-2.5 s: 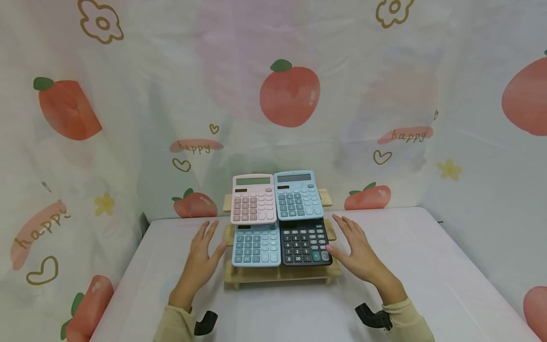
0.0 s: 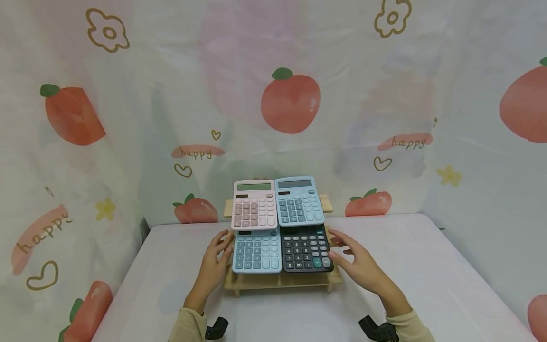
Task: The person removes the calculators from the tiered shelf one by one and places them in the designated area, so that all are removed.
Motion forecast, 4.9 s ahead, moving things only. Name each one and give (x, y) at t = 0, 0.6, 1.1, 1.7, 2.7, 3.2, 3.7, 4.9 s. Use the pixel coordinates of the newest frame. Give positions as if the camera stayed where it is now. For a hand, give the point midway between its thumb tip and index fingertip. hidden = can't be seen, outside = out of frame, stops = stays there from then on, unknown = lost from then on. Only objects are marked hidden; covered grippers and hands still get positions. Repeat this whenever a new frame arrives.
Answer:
black calculator: (305, 246) (305, 246) (306, 246) (306, 246) (319, 245) (331, 244) (340, 243) (363, 236)
right hand: (337, 240) (335, 242) (334, 241) (335, 242) (347, 239) (359, 236) (367, 232) (393, 230)

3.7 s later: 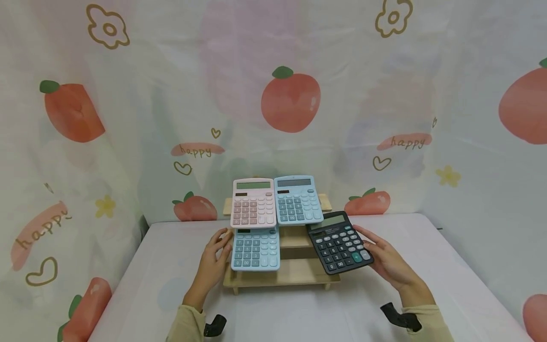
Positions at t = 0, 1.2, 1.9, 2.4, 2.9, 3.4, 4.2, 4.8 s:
black calculator: (338, 242) (362, 235) (358, 241) (358, 245) stops
right hand: (366, 232) (391, 230) (385, 237) (384, 241) (385, 244) (389, 242) (391, 241) (390, 237)

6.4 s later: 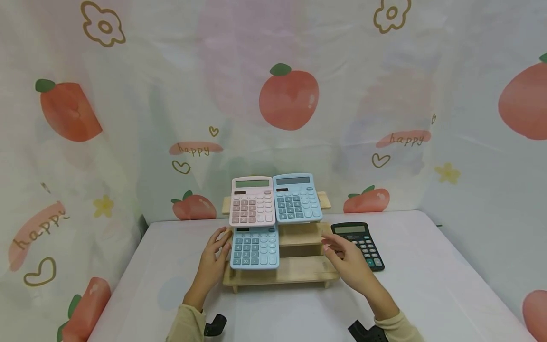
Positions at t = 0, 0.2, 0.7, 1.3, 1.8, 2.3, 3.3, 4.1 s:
light blue calculator: (255, 243) (255, 243) (255, 243) (255, 243) (255, 243) (255, 243) (256, 244) (268, 253)
right hand: (331, 240) (322, 244) (309, 252) (301, 253) (290, 246) (282, 244) (286, 246) (299, 253)

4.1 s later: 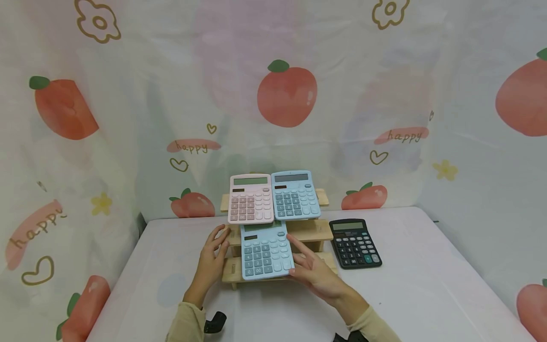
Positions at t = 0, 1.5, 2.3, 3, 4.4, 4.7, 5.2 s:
light blue calculator: (267, 250) (313, 246) (333, 241) (356, 231) (380, 231) (383, 232) (392, 233)
right hand: (298, 250) (346, 249) (366, 242) (391, 234) (417, 236) (419, 238) (426, 239)

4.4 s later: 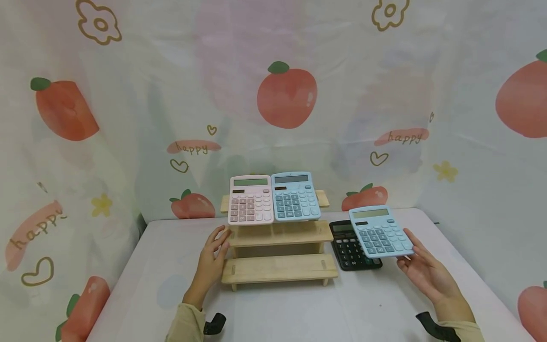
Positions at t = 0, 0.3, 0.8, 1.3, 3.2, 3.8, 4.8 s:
light blue calculator: (380, 232) (383, 234) (392, 235) (397, 237) (398, 242) stops
right hand: (417, 237) (420, 239) (426, 240) (433, 244) stops

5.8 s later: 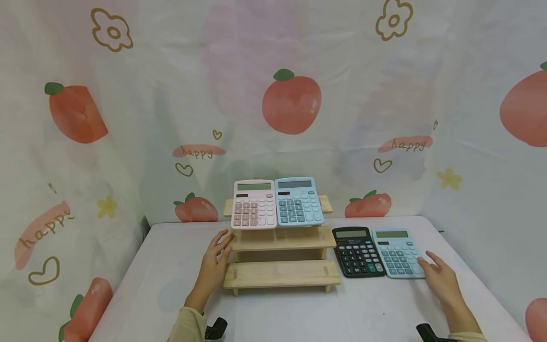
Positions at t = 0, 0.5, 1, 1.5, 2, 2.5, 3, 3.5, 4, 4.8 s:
right hand: (436, 251) (429, 248) (416, 243) (400, 242) (379, 234) (361, 226) (343, 218) (334, 212) (328, 212) (327, 213)

